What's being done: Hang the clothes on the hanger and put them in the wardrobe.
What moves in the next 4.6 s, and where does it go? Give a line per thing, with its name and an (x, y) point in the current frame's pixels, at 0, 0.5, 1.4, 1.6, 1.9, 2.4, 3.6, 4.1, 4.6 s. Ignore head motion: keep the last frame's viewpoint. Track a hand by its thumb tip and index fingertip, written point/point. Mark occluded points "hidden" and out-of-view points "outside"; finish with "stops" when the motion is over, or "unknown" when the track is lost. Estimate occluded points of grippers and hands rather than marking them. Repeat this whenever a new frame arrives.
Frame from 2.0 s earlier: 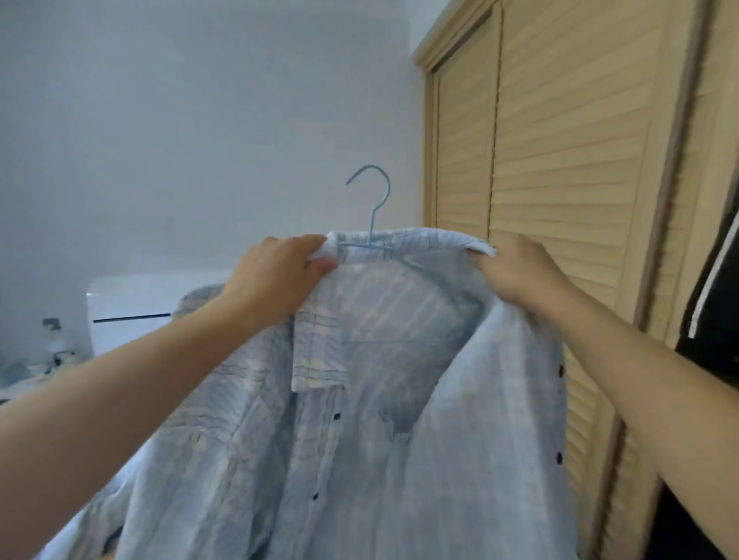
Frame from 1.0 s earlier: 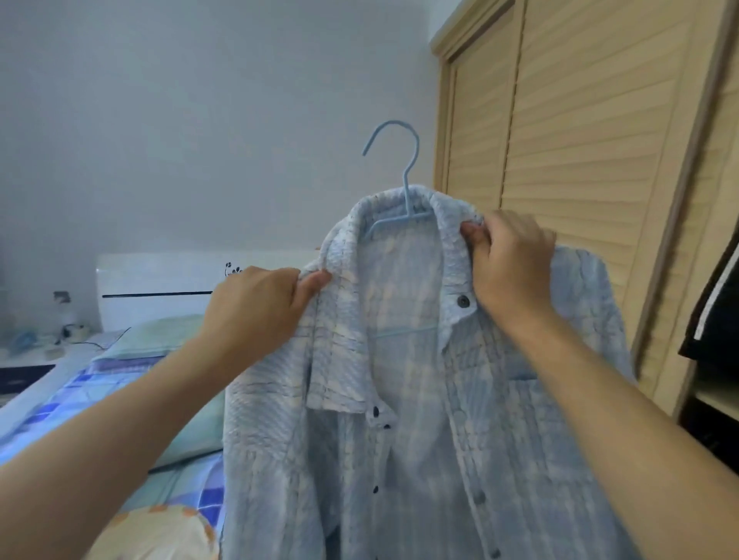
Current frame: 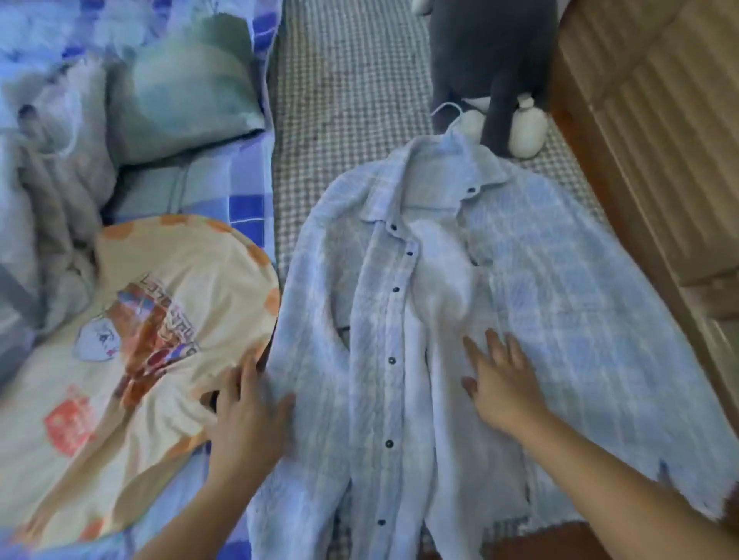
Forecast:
light blue plaid shirt: (456, 335) (428, 344) (446, 342) (463, 337) (479, 321) (468, 283) (470, 217) (474, 229) (474, 242)
left hand: (289, 393)/(248, 356) (158, 371)/(144, 331) (377, 501)/(389, 439) (355, 483)/(370, 456) (432, 314)/(442, 317) (434, 221)/(427, 223) (441, 178)/(451, 176) (459, 183)/(454, 178) (456, 185)/(446, 176)
right hand: (463, 372)/(469, 334) (466, 367)/(467, 340) (515, 422)/(519, 418) (528, 480)/(520, 475) (523, 332)/(508, 330) (476, 214)/(464, 207) (448, 167)/(450, 161) (451, 166)/(470, 165) (456, 184)/(460, 169)

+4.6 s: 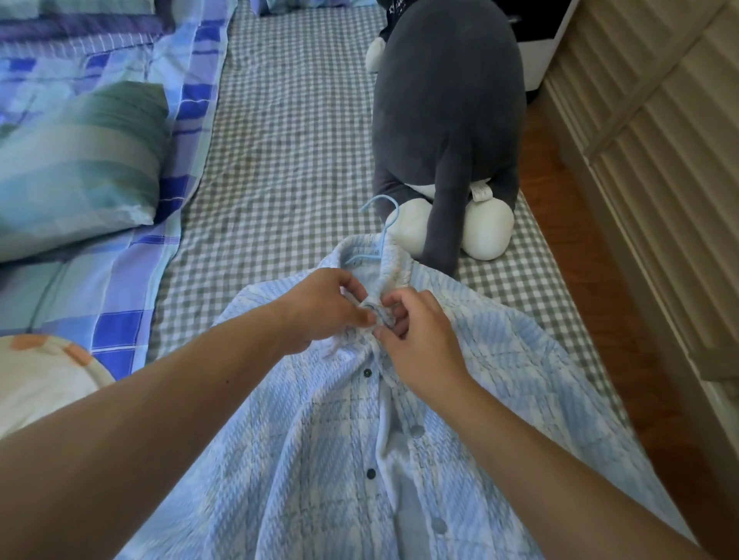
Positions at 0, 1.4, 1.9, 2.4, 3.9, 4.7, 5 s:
light blue plaid shirt: (387, 427) (377, 434) (376, 430) (383, 427) outside outside outside
left hand: (375, 323)/(365, 305) (353, 326)/(363, 306) (351, 330)/(357, 305) (342, 304)/(356, 294) outside outside outside
right hand: (374, 321)/(380, 300) (387, 323)/(389, 304) (379, 335)/(377, 316) (373, 363)/(375, 322) outside outside outside

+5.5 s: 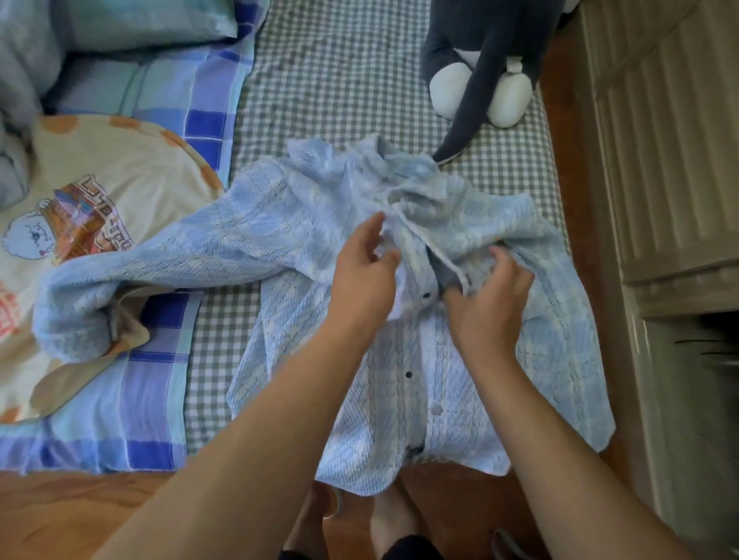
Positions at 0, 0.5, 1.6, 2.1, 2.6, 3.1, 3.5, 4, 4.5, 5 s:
light blue plaid shirt: (410, 312) (414, 305) (388, 315) (389, 319) (395, 326) (385, 344) (380, 334) (400, 346) (399, 350) (391, 356)
left hand: (392, 254)/(392, 218) (436, 279)/(420, 283) (380, 341)/(362, 338) (387, 344)/(372, 345) (439, 391)/(411, 361) (343, 395)/(314, 381) (293, 402)/(281, 415) (333, 400)/(332, 417) (392, 423)/(410, 435) (384, 438)/(400, 434)
right hand: (451, 285)/(488, 252) (499, 283)/(492, 275) (396, 356)/(397, 338) (401, 351)/(400, 367) (447, 349)/(438, 313) (459, 343)/(475, 333) (380, 359)/(434, 352) (478, 441)/(473, 430) (405, 440)/(408, 420) (405, 427)/(395, 422)

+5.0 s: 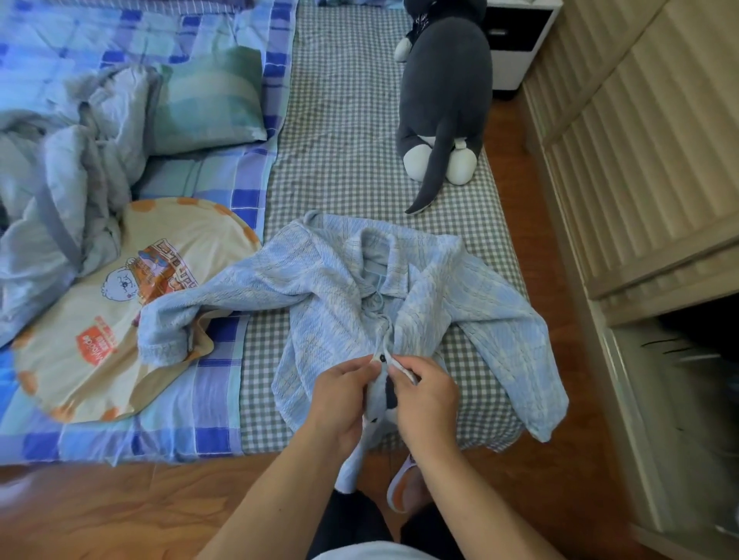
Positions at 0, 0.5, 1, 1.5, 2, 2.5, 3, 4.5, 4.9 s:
light blue plaid shirt: (381, 323) (380, 322) (378, 324) (359, 343) (353, 341) (358, 337) (354, 341) (360, 349) (349, 366)
left hand: (380, 369)/(390, 368) (378, 373)/(387, 370) (320, 393)/(328, 380) (279, 424)/(302, 400) (311, 421)/(343, 406) (332, 421)/(353, 429) (328, 423)/(361, 413) (297, 433)/(321, 417) (234, 472)/(249, 456)
right hand: (392, 365)/(386, 361) (386, 367)/(378, 367) (458, 369)/(442, 351) (426, 409)/(430, 431) (350, 400)/(347, 395) (361, 388)/(355, 404) (369, 387)/(360, 368) (442, 404)/(426, 407) (463, 448)/(461, 450)

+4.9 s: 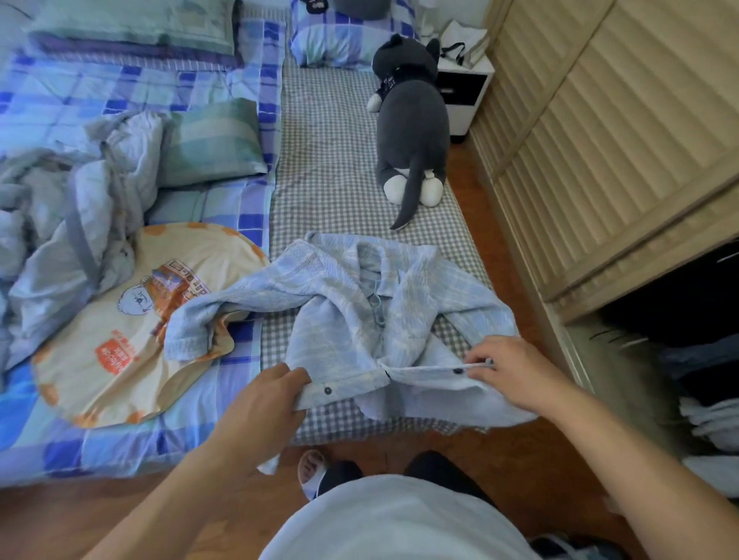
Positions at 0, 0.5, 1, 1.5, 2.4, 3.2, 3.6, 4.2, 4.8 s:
light blue plaid shirt: (375, 323) (398, 340) (405, 348) (409, 348) (407, 339) (392, 315) (369, 300) (453, 208) hidden
light blue clothes hanger: (374, 284) (374, 284) (374, 284) (374, 284) (374, 284) (374, 284) (374, 282) (529, 190) outside
left hand: (295, 409)/(305, 394) (371, 407)/(374, 428) (400, 428)/(403, 413) (403, 435)/(419, 428) (412, 419)/(414, 411) (351, 342)/(358, 339) (316, 297)/(326, 295) (421, 160)/(420, 138) outside
right hand: (466, 370)/(464, 372) (442, 393)/(432, 400) (425, 415)/(414, 408) (422, 414)/(413, 406) (423, 413)/(415, 411) (439, 307)/(431, 311) (374, 296)/(370, 298) (581, 140)/(564, 156) unknown

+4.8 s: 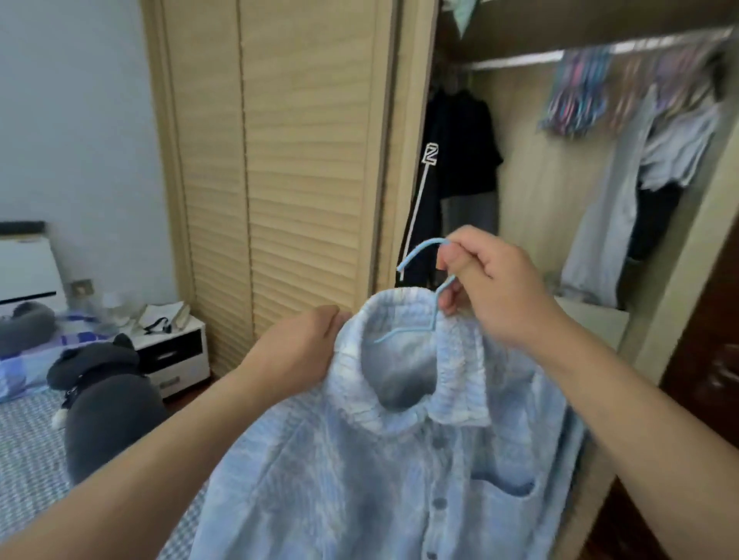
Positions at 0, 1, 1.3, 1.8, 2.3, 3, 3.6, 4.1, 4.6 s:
light blue plaid shirt: (404, 462) (615, 438) (534, 374) (496, 274) (547, 210) (486, 166) (469, 164) (462, 166) (442, 164)
light blue clothes hanger: (434, 323) (640, 265) (553, 228) (521, 173) (574, 107) (495, 83) (471, 94) (450, 97) (444, 98)
left hand: (352, 314)/(333, 343) (574, 265)/(570, 231) (482, 207)/(478, 220) (481, 156)/(473, 176) (551, 92)/(546, 108) (427, 127)/(420, 102) (425, 116)/(414, 89) (424, 117)/(414, 91) (422, 122)/(414, 98)
right hand: (445, 250)/(443, 272) (697, 316)/(672, 273) (656, 390)/(618, 343) (558, 277)/(539, 241) (591, 196)/(585, 154) (510, 128)/(505, 100) (490, 110)/(485, 105) (462, 123)/(462, 104) (546, 111)/(555, 95)

